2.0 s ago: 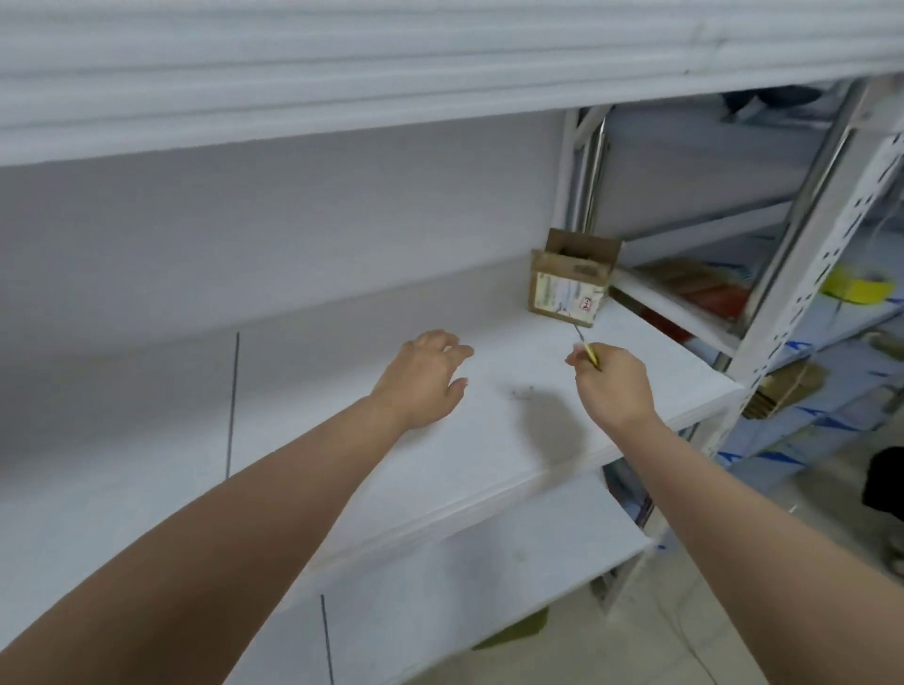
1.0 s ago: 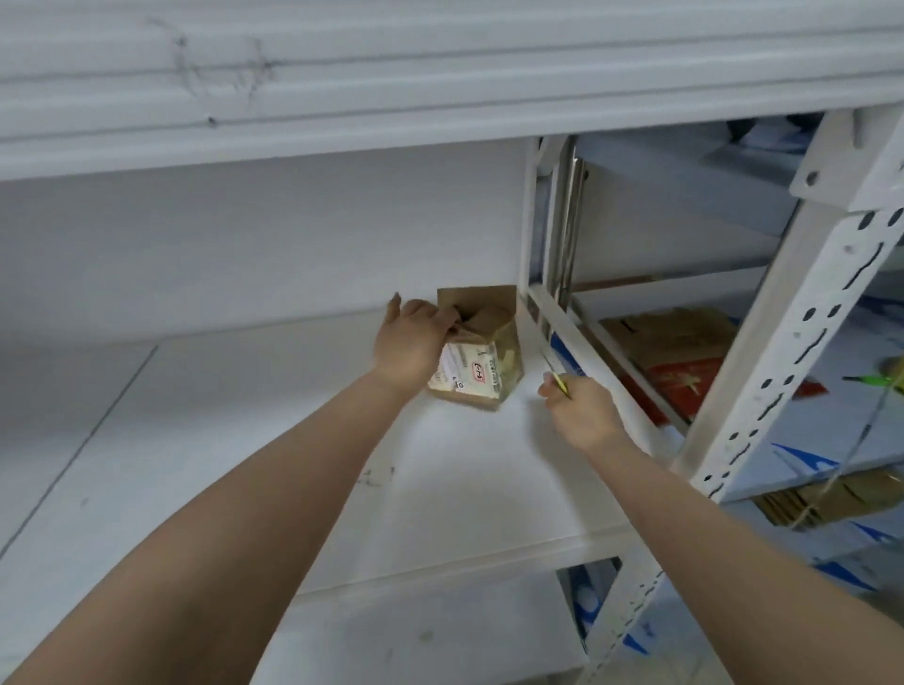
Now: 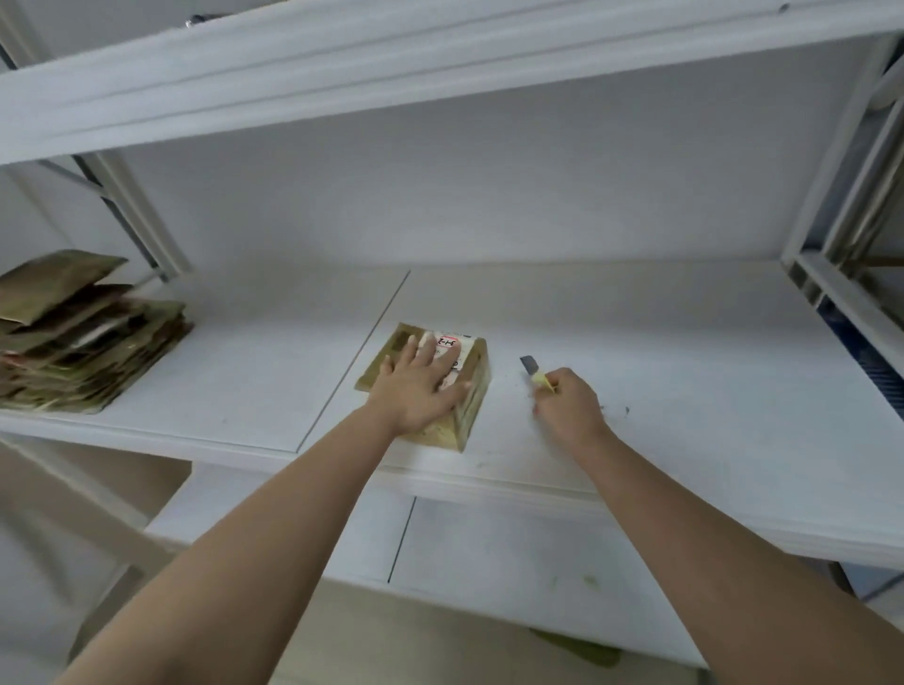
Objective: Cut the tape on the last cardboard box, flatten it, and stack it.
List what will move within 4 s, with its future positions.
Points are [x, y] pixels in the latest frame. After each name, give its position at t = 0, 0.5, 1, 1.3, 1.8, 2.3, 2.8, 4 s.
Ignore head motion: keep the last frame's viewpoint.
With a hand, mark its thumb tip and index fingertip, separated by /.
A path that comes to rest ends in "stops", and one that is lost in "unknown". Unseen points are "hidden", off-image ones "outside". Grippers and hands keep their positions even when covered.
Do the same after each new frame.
small cardboard box with white label: [438, 388] [438, 386] [434, 383] [436, 384] [436, 384] [412, 376] [414, 374] [441, 364]
yellow utility knife: [541, 380] [503, 383] [494, 375] [485, 392] [514, 440] [508, 382] [495, 380] [522, 376]
left hand: [467, 380]/[455, 338] [462, 381]/[456, 345] [460, 375]/[453, 341] [457, 370]/[452, 341] [465, 383]/[458, 342] [420, 386]/[435, 351] [421, 382]/[433, 352] [428, 360]/[435, 342]
right hand: [540, 385]/[538, 388] [503, 386]/[495, 398] [491, 380]/[491, 393] [487, 402]/[489, 413] [504, 434]/[499, 448] [506, 379]/[503, 389] [500, 380]/[493, 386] [528, 378]/[529, 379]

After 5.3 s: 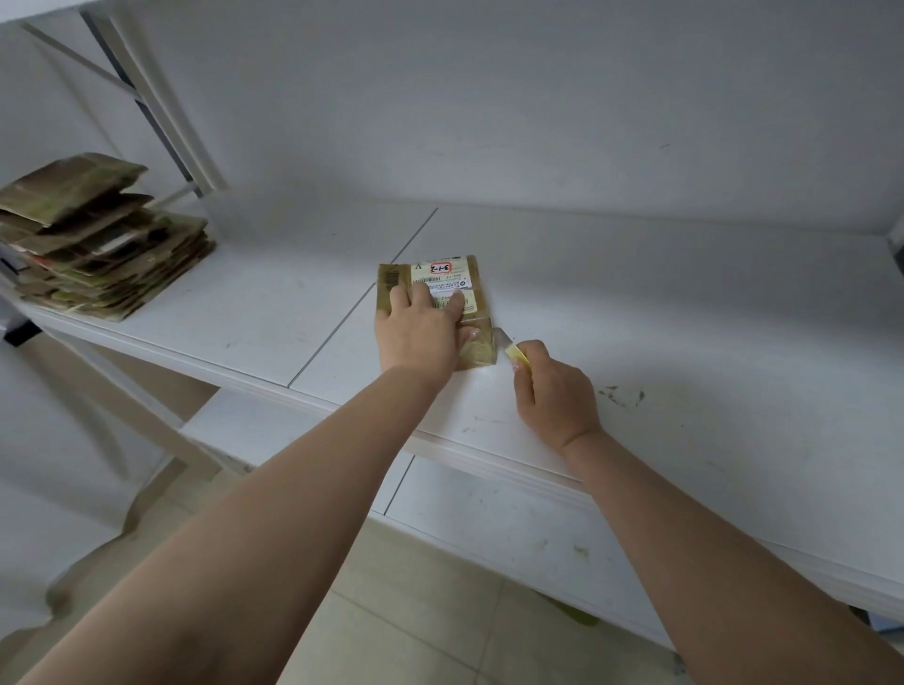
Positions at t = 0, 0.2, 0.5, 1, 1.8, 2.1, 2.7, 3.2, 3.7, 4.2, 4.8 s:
small cardboard box with white label: [438, 311] [438, 310] [438, 311] [441, 312] [449, 327] [447, 327] [444, 324] [437, 319] [445, 332] [446, 346] [445, 347]
yellow utility knife: [517, 354] [517, 349] [514, 351] [510, 363] [546, 366] [506, 370] [496, 367] [486, 323] [481, 351] [494, 385] [512, 349]
left hand: [472, 319]/[455, 286] [471, 320]/[454, 286] [472, 318]/[455, 284] [474, 323]/[457, 287] [428, 367]/[428, 312] [442, 381]/[427, 320] [440, 388]/[434, 340] [430, 333]/[418, 289] [400, 374]/[407, 329] [427, 382]/[431, 333] [424, 390]/[407, 334]
right hand: [521, 359]/[522, 351] [524, 359]/[523, 351] [530, 381]/[527, 369] [524, 386]/[519, 375] [547, 371]/[553, 358] [482, 371]/[488, 310] [496, 375]/[478, 329] [455, 326]/[472, 277] [496, 363]/[498, 321] [514, 397]/[505, 353] [475, 358]/[493, 340]

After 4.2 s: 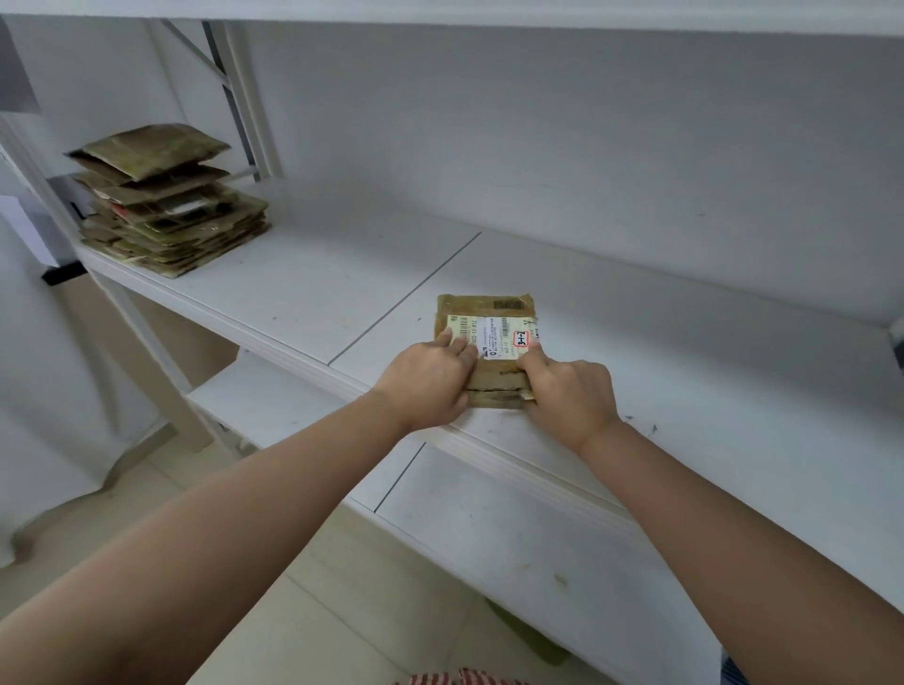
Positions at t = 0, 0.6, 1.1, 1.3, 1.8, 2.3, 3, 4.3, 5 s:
small cardboard box with white label: [487, 352] [489, 352] [490, 351] [482, 351] [480, 349] [486, 349] [485, 348] [501, 343] [472, 319]
yellow utility knife: [524, 395] [550, 364] [557, 372] [548, 366] [543, 346] [571, 402] [549, 391] [559, 384] [553, 361]
left hand: [466, 381]/[475, 338] [464, 386]/[456, 335] [441, 372]/[458, 339] [417, 360]/[438, 339] [471, 345]/[490, 325] [488, 380]/[492, 329] [486, 383]/[492, 331] [479, 375]/[507, 327] [503, 339]/[508, 290]
right hand: [540, 409]/[539, 368] [516, 366]/[533, 354] [530, 366]/[539, 359] [517, 359]/[533, 353] [512, 336]/[544, 325] [561, 405]/[560, 393] [554, 388]/[553, 394] [552, 375]/[551, 369] [560, 364]/[553, 356]

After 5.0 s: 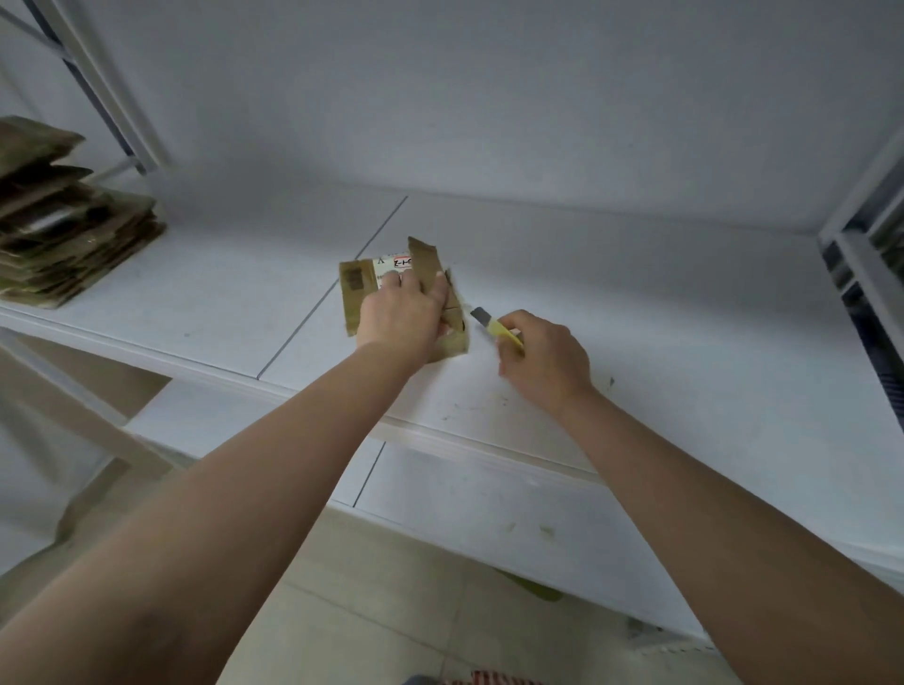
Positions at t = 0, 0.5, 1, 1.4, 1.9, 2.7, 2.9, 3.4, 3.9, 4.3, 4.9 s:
small cardboard box with white label: [405, 299] [403, 302] [411, 304] [405, 291] [434, 306] [419, 325] [417, 319] [416, 332] [450, 321] [455, 329] [453, 335]
yellow utility knife: [499, 331] [468, 333] [472, 350] [511, 308] [504, 324] [519, 335] [484, 335] [499, 342] [566, 324] [560, 309] [551, 272]
left hand: [443, 316]/[439, 261] [425, 323]/[442, 263] [427, 322]/[441, 269] [471, 336]/[445, 284] [442, 355]/[438, 315] [415, 367]/[409, 288] [420, 342]/[407, 292] [388, 372]/[360, 277] [373, 367]/[417, 314] [375, 356]/[421, 328] [456, 334]/[415, 281]
right hand: [506, 334]/[498, 325] [477, 340]/[479, 346] [482, 355]/[484, 365] [517, 321]/[505, 319] [461, 327]/[495, 342] [483, 328]/[508, 311] [433, 344]/[477, 303] [485, 341]/[476, 332] [541, 323]/[523, 321] [543, 311]/[519, 338] [544, 259]/[515, 296]

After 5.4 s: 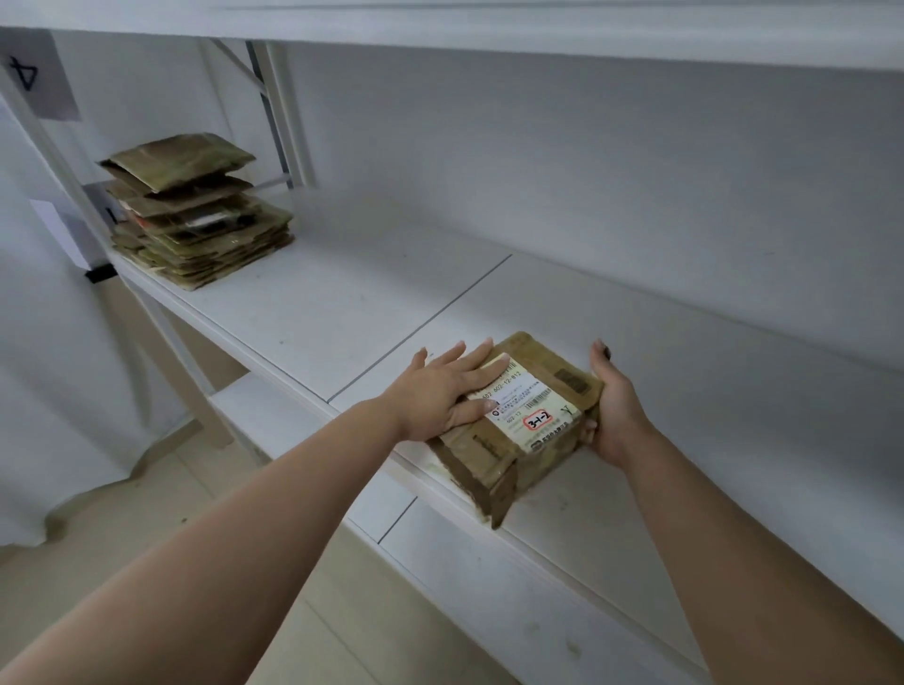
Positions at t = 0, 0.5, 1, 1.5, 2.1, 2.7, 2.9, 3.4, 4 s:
small cardboard box with white label: [514, 422] [522, 429] [540, 430] [566, 442] [565, 447] [541, 471] [533, 472] [544, 464] [529, 470]
yellow utility knife: [606, 354] [634, 382] [663, 400] [654, 416] [658, 422] [603, 449] [584, 461] [619, 437] [584, 474]
left hand: [493, 400]/[507, 356] [503, 414]/[516, 364] [532, 415]/[516, 361] [527, 375]/[486, 351] [540, 373]/[522, 396] [560, 480]/[541, 409] [563, 482]/[546, 412] [534, 456]/[524, 387] [507, 477]/[460, 418]
right hand: [596, 338]/[566, 394] [594, 364]/[620, 406] [619, 374]/[626, 391] [610, 400]/[619, 403] [618, 407]/[621, 410] [607, 443]/[605, 406] [588, 458]/[585, 411] [596, 427]/[590, 395] [593, 479]/[601, 429]

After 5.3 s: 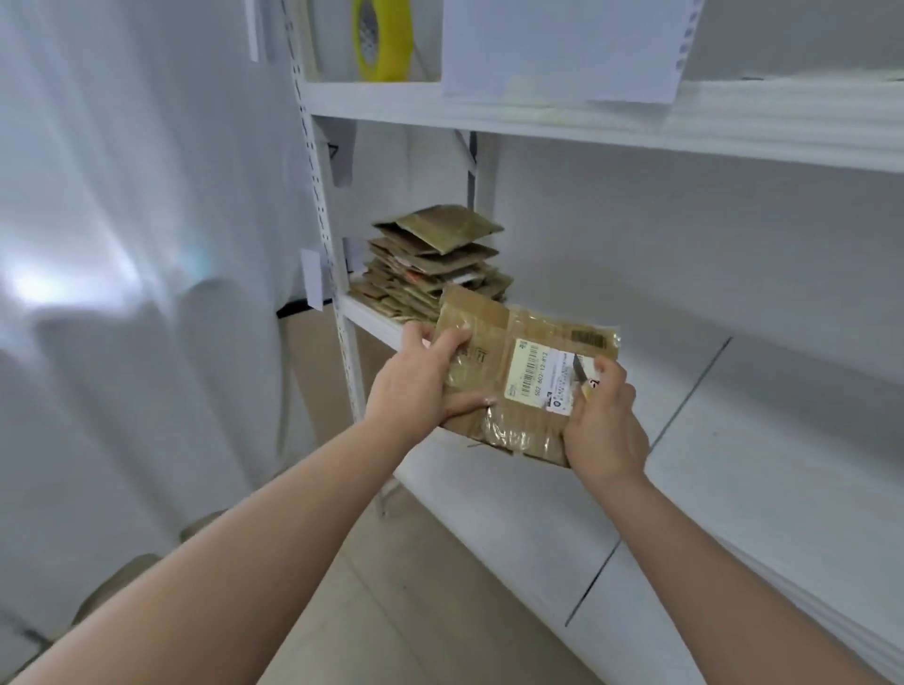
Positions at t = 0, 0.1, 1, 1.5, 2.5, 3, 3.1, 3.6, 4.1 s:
small cardboard box with white label: [520, 376] [494, 335] [447, 187] [439, 233] [430, 250] [426, 271] [426, 272] [428, 256] [428, 238]
yellow utility knife: [585, 383] [558, 339] [487, 186] [478, 240] [450, 256] [448, 273] [448, 276] [447, 263] [450, 243]
left hand: [495, 400]/[463, 328] [468, 353]/[440, 288] [420, 191]/[413, 162] [416, 227]/[417, 217] [420, 239]/[424, 231] [421, 257]/[433, 241] [420, 260]/[432, 243] [416, 251]/[427, 232] [413, 231]/[424, 227]
right hand: [579, 393]/[598, 357] [550, 349]/[570, 318] [483, 186]/[494, 180] [466, 231]/[492, 244] [443, 251]/[458, 240] [443, 269]/[459, 252] [442, 272]/[458, 254] [439, 260]/[455, 247] [445, 240]/[452, 235]

